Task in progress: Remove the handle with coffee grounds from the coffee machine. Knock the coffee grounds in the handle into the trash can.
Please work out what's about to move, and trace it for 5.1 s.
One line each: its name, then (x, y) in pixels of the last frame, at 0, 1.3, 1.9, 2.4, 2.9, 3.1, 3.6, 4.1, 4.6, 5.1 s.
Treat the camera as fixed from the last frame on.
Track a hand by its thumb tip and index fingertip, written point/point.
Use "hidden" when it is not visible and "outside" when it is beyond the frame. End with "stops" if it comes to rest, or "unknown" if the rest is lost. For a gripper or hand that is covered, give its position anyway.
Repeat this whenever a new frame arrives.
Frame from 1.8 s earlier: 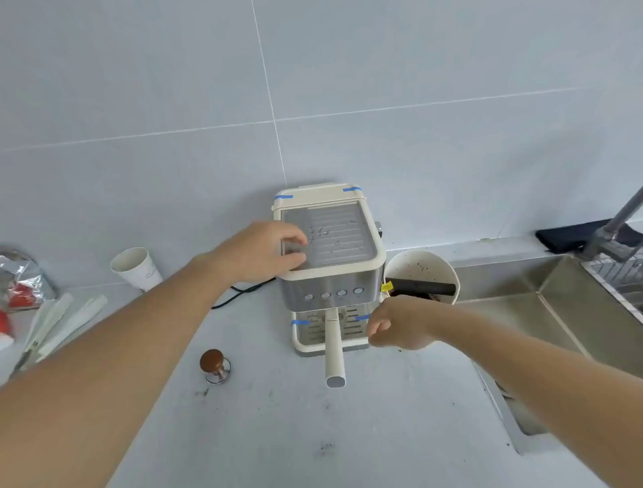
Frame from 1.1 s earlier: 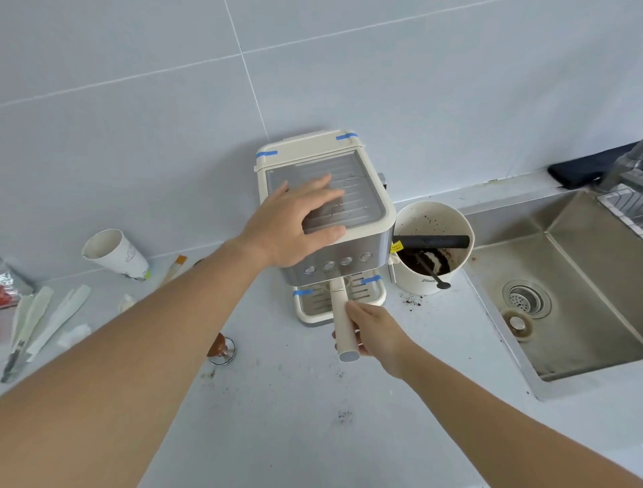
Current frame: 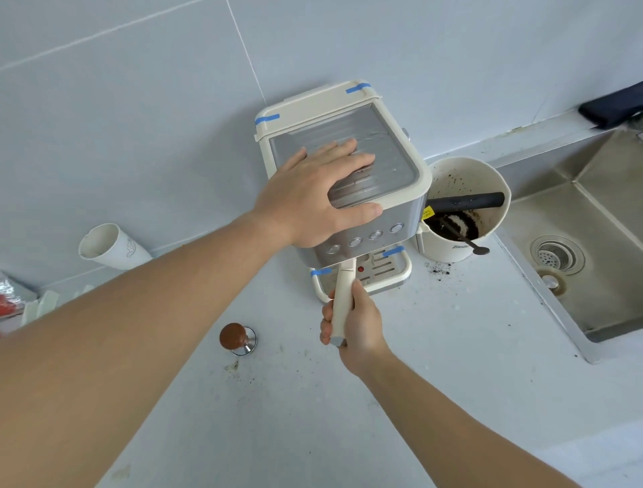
portafilter with cream handle: (345, 287) (319, 287) (348, 328) (430, 343) (557, 325) (595, 294) (615, 222) (552, 195) (533, 187) (512, 187)
left hand: (377, 205)/(373, 155) (376, 208)/(370, 157) (375, 202)/(371, 156) (374, 204)/(365, 151) (378, 197)/(364, 150) (402, 181)/(367, 144) (450, 160)/(400, 120) (433, 160)/(387, 116) stops
right hand: (349, 287)/(328, 301) (294, 298)/(296, 297) (326, 359)/(325, 351) (422, 387)/(401, 372) (548, 375)/(497, 356) (590, 347)/(521, 326) (610, 263)/(545, 253) (542, 214)/(517, 220) (529, 218)/(514, 208) (522, 213)/(513, 194)

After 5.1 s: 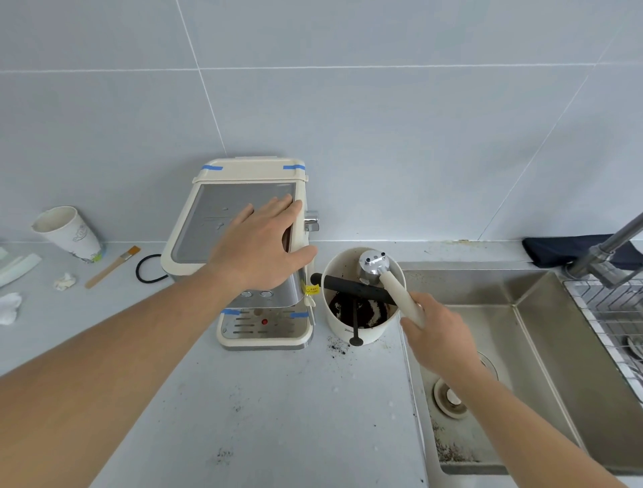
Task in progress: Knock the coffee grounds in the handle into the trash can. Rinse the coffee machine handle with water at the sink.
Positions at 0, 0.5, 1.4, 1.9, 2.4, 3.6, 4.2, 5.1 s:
portafilter with cream handle: (396, 290) (393, 287) (394, 292) (397, 292) (397, 296) (523, 302) outside outside
left hand: (312, 244)/(299, 197) (313, 245)/(299, 197) (312, 244)/(298, 196) (312, 244)/(299, 198) (309, 242)/(297, 208) (347, 244)/(338, 219) (626, 313)/(623, 321) outside
right hand: (407, 317)/(408, 296) (401, 316)/(405, 297) (398, 319)/(403, 302) (393, 319)/(388, 312) (400, 314)/(373, 304) (537, 339)/(493, 315) outside/(636, 357) outside

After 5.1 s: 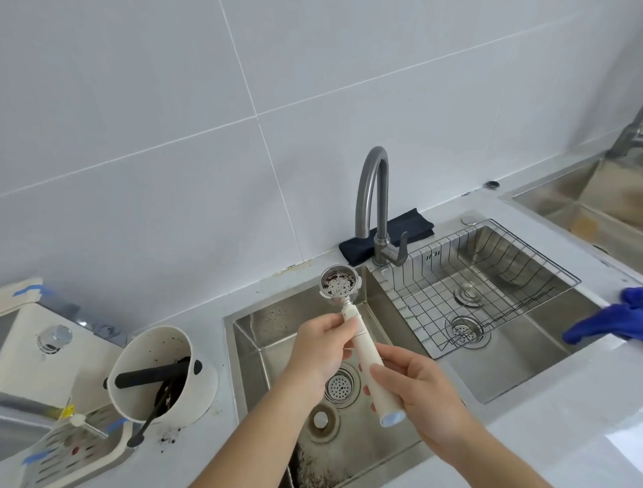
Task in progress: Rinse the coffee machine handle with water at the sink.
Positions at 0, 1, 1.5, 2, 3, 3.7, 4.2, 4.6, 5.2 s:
portafilter with cream handle: (360, 337) (356, 319) (356, 315) (362, 319) (364, 319) (364, 313) (369, 313) (357, 314) (341, 311)
left hand: (357, 317)/(364, 323) (355, 304)/(361, 302) (356, 303)/(361, 299) (362, 305)/(366, 300) (363, 305)/(367, 301) (366, 302)/(372, 296) (370, 299)/(374, 304) (362, 301)/(364, 307) (350, 298)/(357, 294)
right hand: (371, 367)/(357, 345) (409, 256)/(409, 247) (405, 233)/(406, 237) (405, 238)/(407, 238) stops

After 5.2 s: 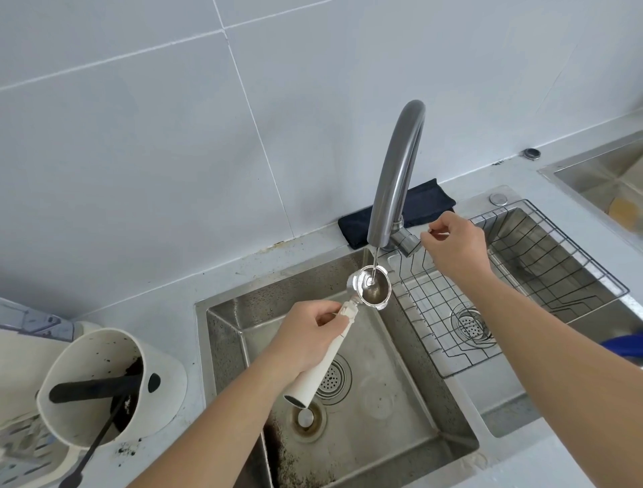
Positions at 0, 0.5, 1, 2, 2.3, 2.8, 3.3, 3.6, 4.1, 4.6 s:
portafilter with cream handle: (339, 330) (347, 318) (366, 318) (374, 287) (371, 286) (372, 271) (373, 307) (368, 321) (350, 336) (324, 317)
left hand: (351, 313)/(361, 309) (356, 303)/(367, 295) (377, 304)/(385, 296) (371, 274)/(386, 281) (367, 268)/(385, 287) (374, 255)/(386, 270) (381, 288)/(386, 293) (378, 307)/(383, 306) (363, 323)/(369, 321) (337, 310)/(347, 291)

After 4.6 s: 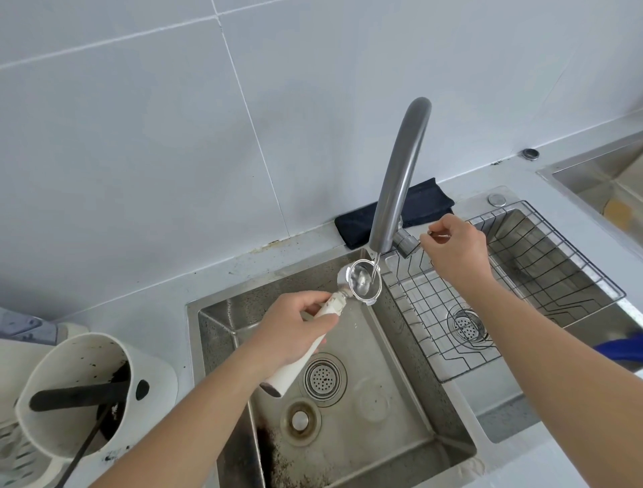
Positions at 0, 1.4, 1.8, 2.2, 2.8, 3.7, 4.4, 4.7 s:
portafilter with cream handle: (321, 322) (363, 327) (340, 342) (330, 326) (358, 313) (373, 273) (371, 266) (375, 290)
left hand: (335, 316)/(346, 296) (373, 318)/(380, 315) (353, 335)/(363, 330) (340, 319)/(354, 302) (362, 298)/(375, 294) (374, 253)/(384, 264) (375, 254)/(379, 257) (381, 273)/(390, 285)

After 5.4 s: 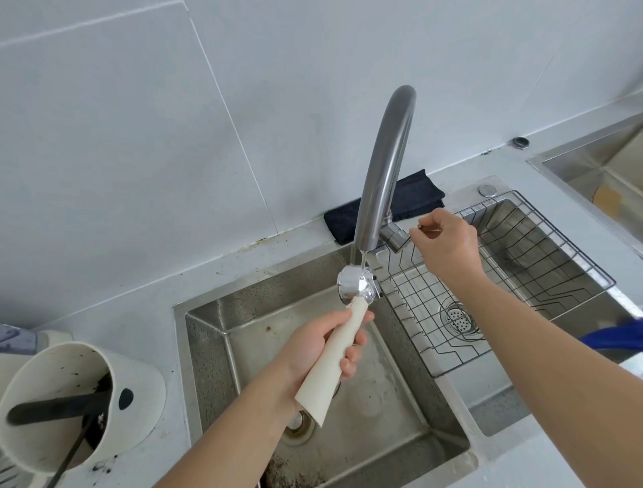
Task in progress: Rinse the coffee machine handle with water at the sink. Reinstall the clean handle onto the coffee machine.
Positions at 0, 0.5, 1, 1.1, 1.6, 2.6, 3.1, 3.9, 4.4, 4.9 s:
portafilter with cream handle: (344, 334) (330, 328) (328, 327) (326, 326) (320, 313) (282, 301) (280, 303) (272, 332) (290, 342) (289, 369)
metal faucet lever: (418, 230) (418, 230) (419, 230) (419, 230) (418, 231) (412, 229) (410, 229) (412, 243) stops
left hand: (358, 316)/(378, 322) (339, 321)/(361, 316) (345, 339)/(352, 303) (345, 339)/(352, 301) (327, 320)/(338, 288) (281, 314)/(289, 283) (277, 317)/(286, 287) (290, 336)/(278, 306) (305, 334)/(300, 317) (304, 353)/(297, 335)
right hand: (417, 228)/(419, 229) (416, 227)/(419, 228) (415, 228)/(418, 229) (415, 228)/(418, 229) (415, 228)/(418, 228) (411, 218)/(414, 216) (411, 217)/(413, 213) (413, 264)/(408, 257) (344, 372)/(335, 370) (287, 462)/(288, 419)

